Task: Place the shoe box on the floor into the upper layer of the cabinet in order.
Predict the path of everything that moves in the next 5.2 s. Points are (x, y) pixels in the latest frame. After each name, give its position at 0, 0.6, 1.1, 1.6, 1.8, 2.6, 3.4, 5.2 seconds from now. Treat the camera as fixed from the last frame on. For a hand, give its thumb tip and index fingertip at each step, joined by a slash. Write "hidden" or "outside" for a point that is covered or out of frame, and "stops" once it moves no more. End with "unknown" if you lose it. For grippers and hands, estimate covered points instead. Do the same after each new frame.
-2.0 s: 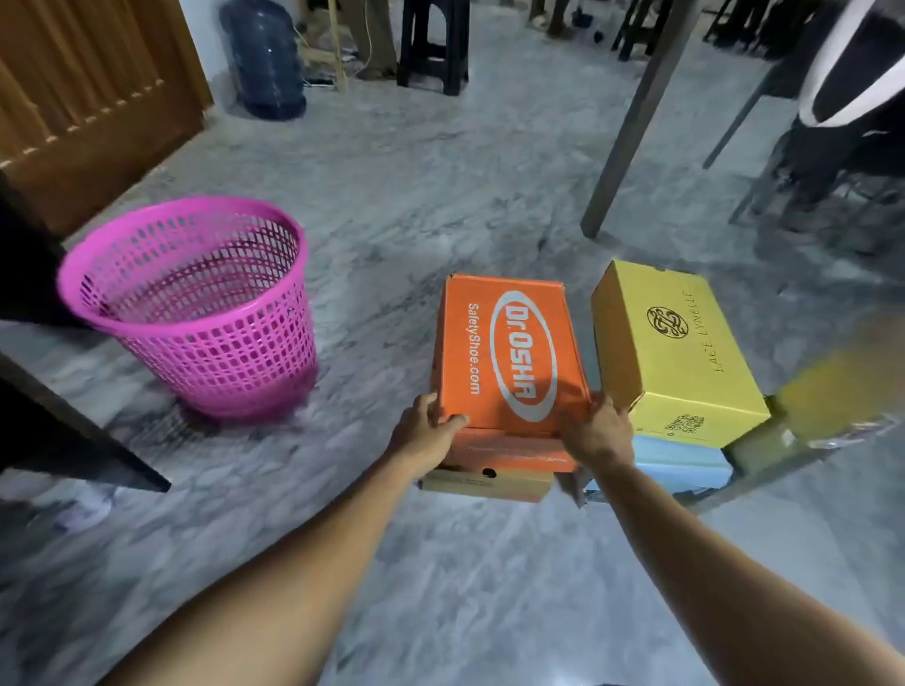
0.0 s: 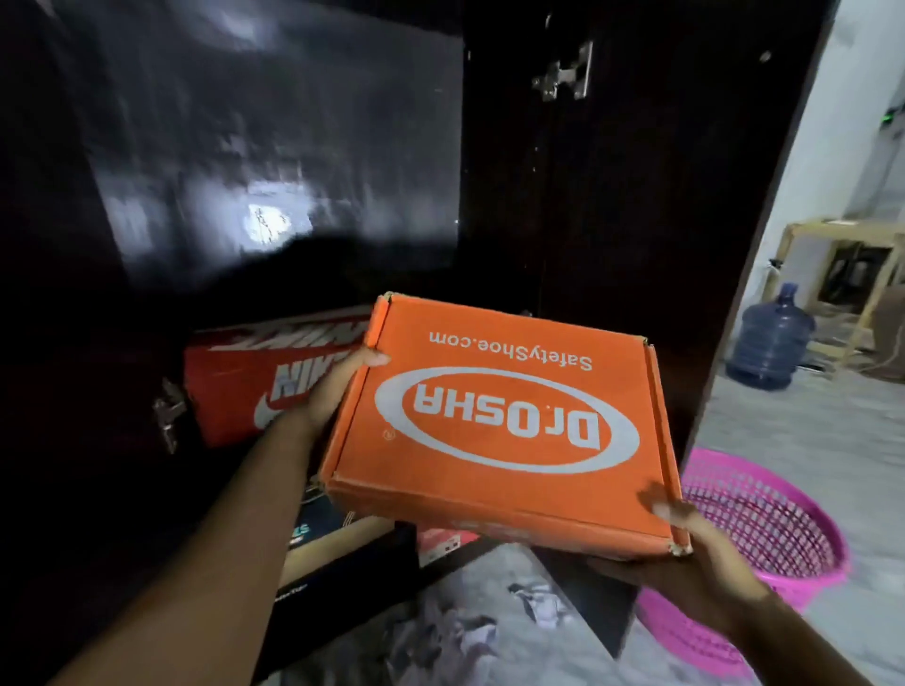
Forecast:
orange Dr.OSHA shoe box: (502, 421) (356, 291) (295, 303) (283, 305) stops
tan and red Skechers shoe box: outside outside outside outside outside outside outside (530, 444)
left hand: (390, 361)/(408, 383) (368, 284)/(349, 253) (299, 321)/(289, 267) (404, 337)/(399, 309) (545, 392)/(553, 368) outside outside (404, 343)/(423, 356)
right hand: (650, 513)/(618, 473) (460, 269)/(446, 290) (381, 293)/(383, 299) (468, 335)/(454, 329) (574, 408)/(564, 397) outside outside (691, 548)/(647, 477)

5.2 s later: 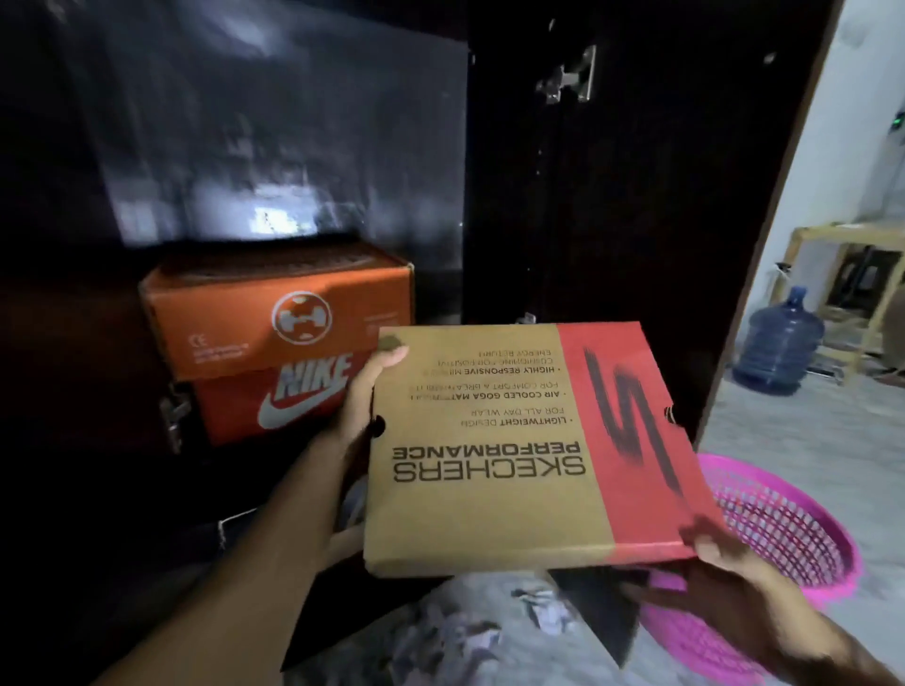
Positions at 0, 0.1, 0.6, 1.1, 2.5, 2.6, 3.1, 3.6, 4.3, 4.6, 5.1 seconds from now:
tan and red Skechers shoe box: (530, 446) (514, 393) (398, 189) (297, 226) hidden hidden hidden hidden hidden hidden (293, 244)
yellow Lace Lynelle shoe box: outside outside outside outside outside outside outside outside outside outside (556, 438)
left hand: (406, 345)/(426, 357) (379, 303)/(410, 317) (371, 152)/(364, 119) (344, 256)/(309, 204) (854, 555)/(850, 530) outside outside outside outside (661, 538)/(698, 586) (457, 396)/(463, 421)
right hand: (693, 552)/(650, 481) (668, 448)/(627, 412) (497, 186)/(482, 216) (366, 210)/(422, 198) outside outside unknown

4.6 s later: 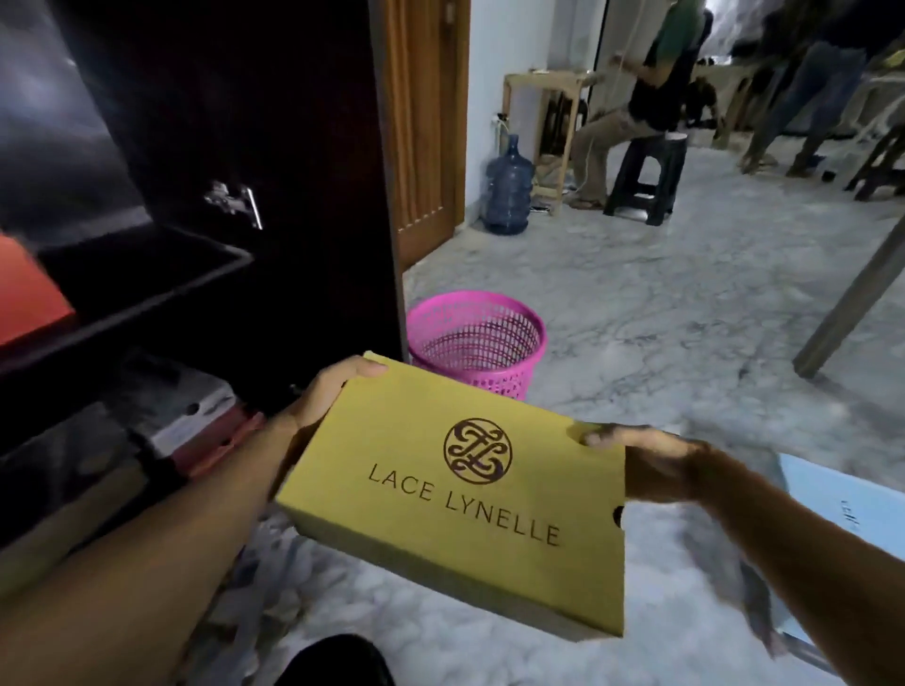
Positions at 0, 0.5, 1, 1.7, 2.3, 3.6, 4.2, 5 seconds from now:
yellow Lace Lynelle shoe box: (464, 488) (201, 311) (125, 265) (91, 230) (93, 256) stops
light blue Veranevada shoe box: (851, 537) hidden hidden hidden hidden (871, 551) (806, 562) (495, 488)
left hand: (374, 373)/(399, 399) (45, 297)/(115, 331) (107, 252)/(86, 276) (173, 304)/(136, 257) (177, 288)/(172, 273) (830, 579)/(780, 562) (729, 564)/(711, 555) (432, 381)/(431, 384)
right hand: (589, 459)/(555, 446) (347, 304)/(351, 320) (211, 245)/(248, 258) (142, 230)/(179, 222) (189, 251)/(195, 241) outside (891, 546)/(904, 572) (532, 362)/(520, 353)

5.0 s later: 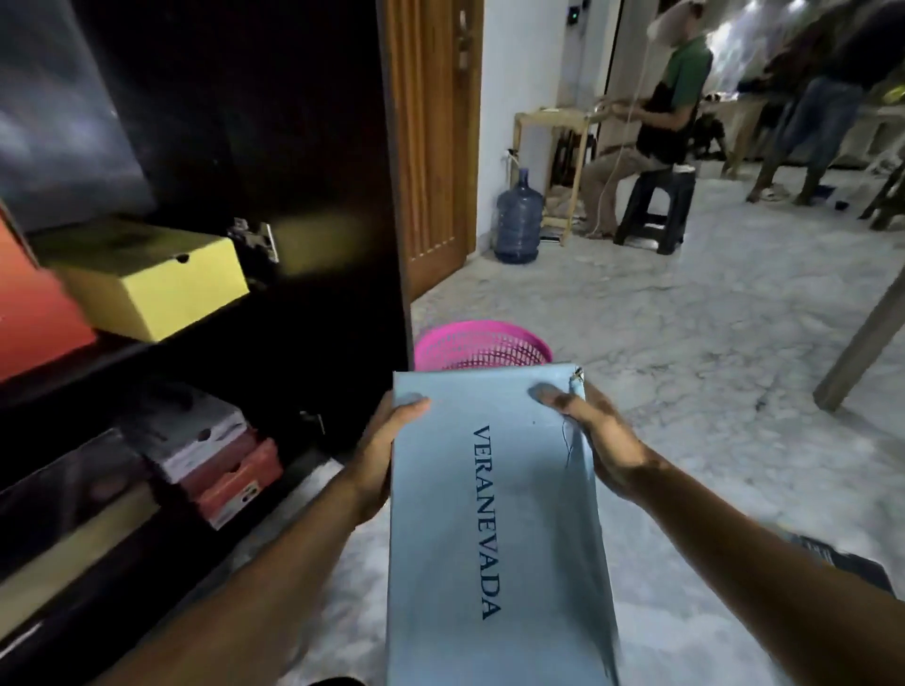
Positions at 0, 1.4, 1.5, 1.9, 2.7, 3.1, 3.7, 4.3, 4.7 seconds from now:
light blue Veranevada shoe box: (498, 523) (111, 212) (101, 212) (102, 208) (73, 203) stops
black Skechers GoWalk shoe box: (841, 562) (841, 562) (841, 562) (841, 562) (841, 562) (841, 562) (841, 562) (881, 625) (826, 628)
left hand: (437, 413)/(437, 415) (103, 234)/(100, 195) (95, 227)/(93, 184) (87, 253)/(56, 150) (132, 340)/(113, 325) (247, 335)/(236, 319) (680, 527)/(669, 504) outside/(797, 656) (765, 664)/(741, 644)
right hand: (536, 395)/(525, 385) (140, 242)/(184, 224) (128, 260)/(146, 228) (143, 293)/(132, 254) (209, 321)/(192, 310) (297, 333)/(278, 313) (779, 512)/(761, 492) outside (836, 661)/outside

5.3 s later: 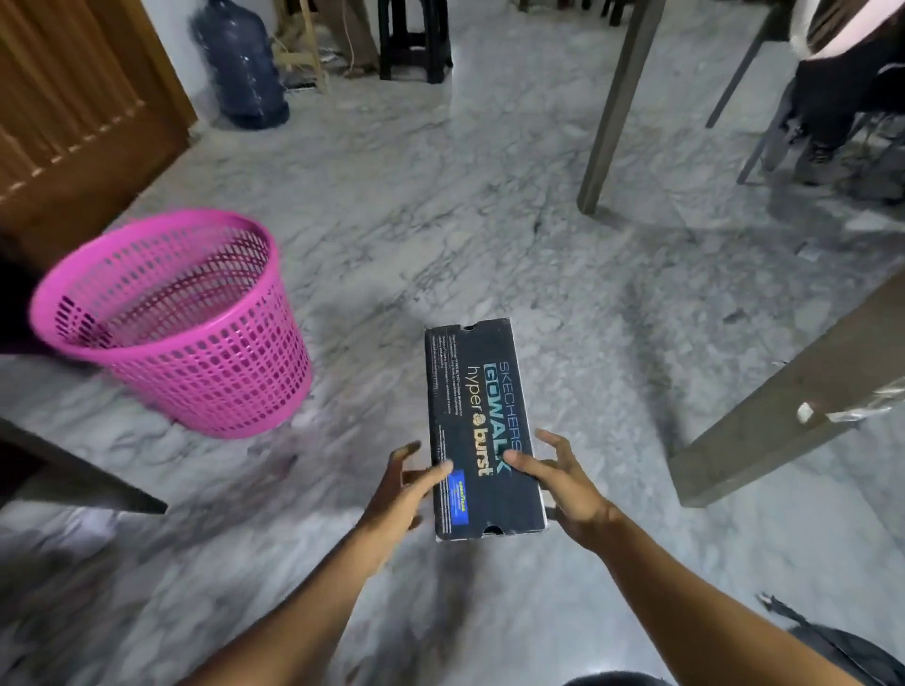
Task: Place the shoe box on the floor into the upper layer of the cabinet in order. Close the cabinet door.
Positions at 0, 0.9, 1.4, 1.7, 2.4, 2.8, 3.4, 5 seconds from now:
dark cabinet door: (57, 474) (57, 474) (57, 474) (57, 474) (57, 474) outside hidden hidden
left hand: (451, 460)/(430, 442) outside unknown

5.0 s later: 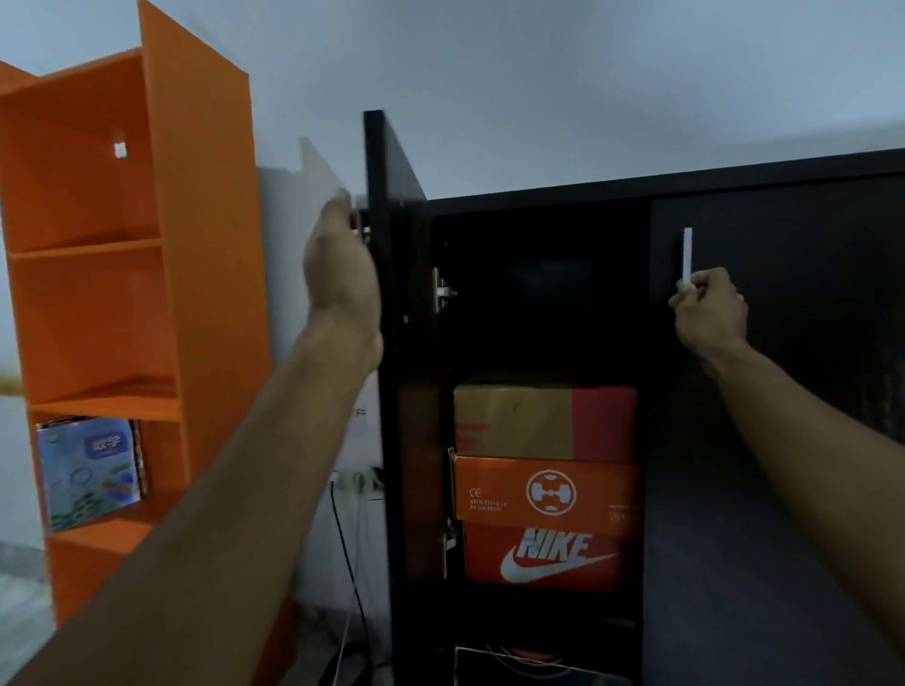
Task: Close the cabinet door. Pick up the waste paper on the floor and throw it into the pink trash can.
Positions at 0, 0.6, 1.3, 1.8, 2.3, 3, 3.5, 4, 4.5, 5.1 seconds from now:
dark cabinet door: (778, 453) (780, 474) (788, 471) (801, 463) outside stops
dark cabinet door: (400, 410) (527, 440) (519, 449) (528, 431) (504, 679) stops
left hand: (345, 196)/(391, 218) (593, 232)/(612, 254) (621, 281)/(621, 274) (632, 326)/(614, 288) (641, 481)/(629, 445) outside outside outside outside outside
right hand: (686, 282)/(685, 280) (688, 282)/(683, 286) (686, 285)/(683, 280) (690, 287)/(684, 289) (685, 439)/(687, 430) outside outside outside outside outside

